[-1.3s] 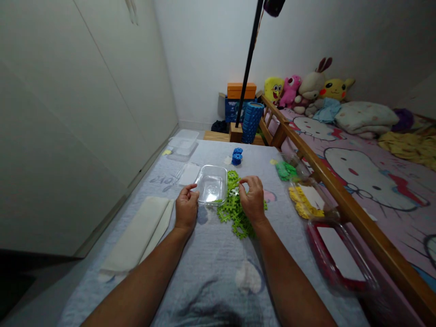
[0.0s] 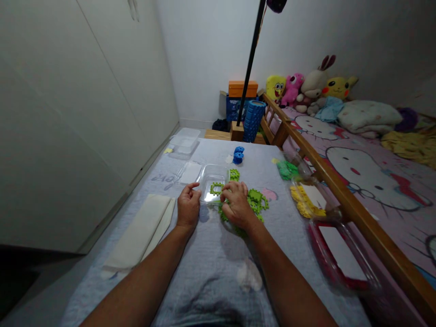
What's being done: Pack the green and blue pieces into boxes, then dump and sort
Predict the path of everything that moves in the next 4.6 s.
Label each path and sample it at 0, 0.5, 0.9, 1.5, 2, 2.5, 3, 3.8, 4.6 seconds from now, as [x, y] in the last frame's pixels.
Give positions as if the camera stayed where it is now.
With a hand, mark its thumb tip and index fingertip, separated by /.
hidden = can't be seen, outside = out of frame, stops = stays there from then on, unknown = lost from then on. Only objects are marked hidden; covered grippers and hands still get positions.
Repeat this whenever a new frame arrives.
green solid square piece: hidden hidden [253, 194] [227, 188] [209, 197] stops
green hollow square piece: hidden hidden hidden hidden [260, 203] [259, 204] [259, 187] [217, 186] [217, 186]
right hand: [226, 204]/[219, 202] [235, 195]/[227, 187] [253, 196]/[254, 189] [233, 185]/[232, 182] [222, 187]/[220, 182] [267, 202]/[263, 200] [265, 186]/[263, 184] [237, 175]/[235, 175] [255, 193]/[252, 193]

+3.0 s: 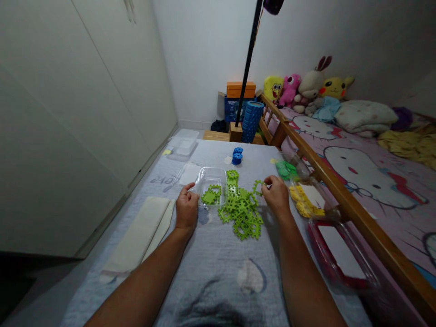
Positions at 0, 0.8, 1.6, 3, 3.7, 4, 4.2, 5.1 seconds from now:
green hollow square piece: [258, 188] [216, 188] [216, 188] hidden hidden hidden hidden hidden
green square piece: hidden hidden [248, 194] [212, 187] hidden hidden hidden hidden
green patterned square piece: [232, 175] [232, 175] [232, 175] [232, 175] [213, 181] stops
right hand: [264, 186]/[262, 185] [236, 175]/[234, 176] [254, 194]/[252, 193] [236, 180]/[230, 171] [219, 186]/[216, 179] [235, 177]/[232, 173] [237, 184]/[234, 177] [240, 174]/[238, 173]

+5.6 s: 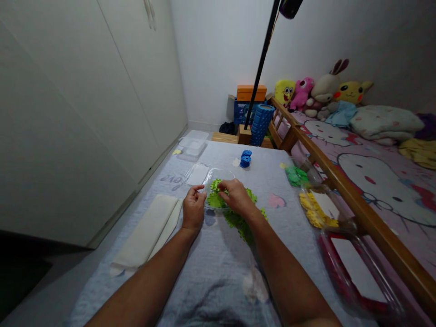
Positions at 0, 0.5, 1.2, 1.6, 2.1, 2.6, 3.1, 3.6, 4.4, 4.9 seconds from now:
green hollow square piece: [244, 193] [244, 192] [241, 183] [223, 198] [223, 198] [223, 198] [223, 198] hidden hidden hidden
green solid square piece: hidden hidden hidden hidden [250, 197] [249, 198] [248, 179] [222, 184] stops
right hand: [221, 193]/[217, 189] [250, 192]/[249, 189] [246, 182]/[245, 182] [230, 190]/[229, 192] [257, 195]/[254, 194] [254, 199]/[255, 197] [253, 181]/[254, 181] [232, 185]/[227, 184] [246, 200]/[242, 200] [244, 203]/[242, 203]

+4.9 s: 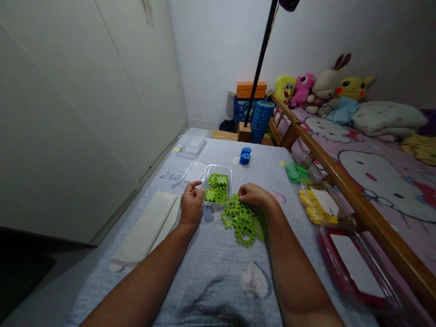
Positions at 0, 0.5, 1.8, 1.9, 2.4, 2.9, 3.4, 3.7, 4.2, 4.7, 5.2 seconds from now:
green hollow square piece: [236, 199] [241, 176] [215, 182] [215, 182] [215, 182] hidden hidden hidden hidden hidden hidden
green square piece with round hole: hidden hidden [235, 208] [236, 205] [241, 183] [217, 178] [224, 178] [224, 178] [224, 178] hidden hidden
green hollow square piece: hidden hidden hidden hidden hidden hidden [251, 210] [251, 211] [251, 197] [222, 180] [220, 188]
left hand: [203, 189]/[201, 184] [206, 189]/[205, 182] [214, 197]/[220, 194] [216, 197]/[221, 193] [218, 197]/[221, 195] [206, 191]/[204, 181] [207, 190]/[205, 181] [206, 189]/[204, 180] [209, 189]/[208, 182] stops
right hand: [243, 200]/[241, 200] [246, 179]/[244, 178] [238, 207]/[240, 206] [241, 204]/[242, 202] [245, 180]/[247, 180] [221, 174]/[217, 175] [248, 188]/[247, 189] [255, 212]/[254, 212] [254, 195]/[253, 196] [229, 181]/[226, 178] [226, 192]/[228, 189]

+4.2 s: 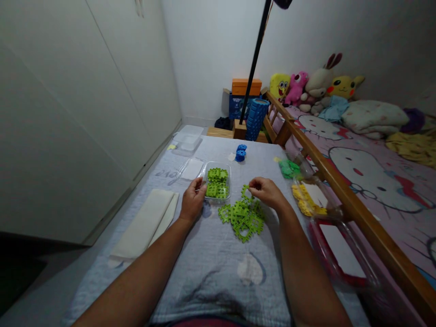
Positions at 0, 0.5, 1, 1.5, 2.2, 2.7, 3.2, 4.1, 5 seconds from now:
green hollow square piece: [247, 192] [218, 177] [216, 184] [217, 188] hidden hidden hidden hidden hidden
green patterned square piece: hidden hidden hidden [239, 211] [222, 184] [219, 182] [220, 186] hidden hidden
green square piece: hidden hidden hidden hidden hidden hidden [239, 206] [217, 173] [216, 175]
right hand: [249, 190]/[248, 191] [225, 177]/[222, 174] [223, 188]/[224, 185] [242, 216]/[243, 213] [230, 183]/[228, 185] [226, 182]/[224, 179] [238, 213]/[236, 202] [216, 177]/[216, 168] [236, 221]/[233, 205]

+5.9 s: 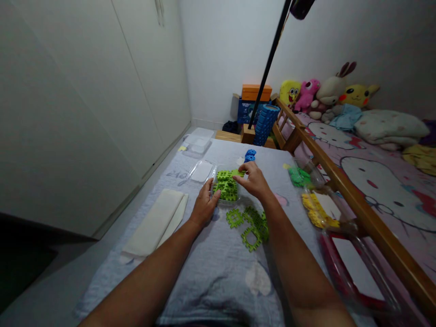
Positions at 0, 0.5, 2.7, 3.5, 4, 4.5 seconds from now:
green square piece: [251, 214] [251, 214] [225, 187] [224, 184] [226, 189] [226, 189]
green square piece: hidden hidden hidden hidden [267, 222] [267, 211]
right hand: [236, 177]/[239, 174] [233, 180]/[232, 178] [230, 192]/[229, 186] [227, 189]/[226, 178] [260, 209]/[258, 203] [271, 213]/[265, 205]

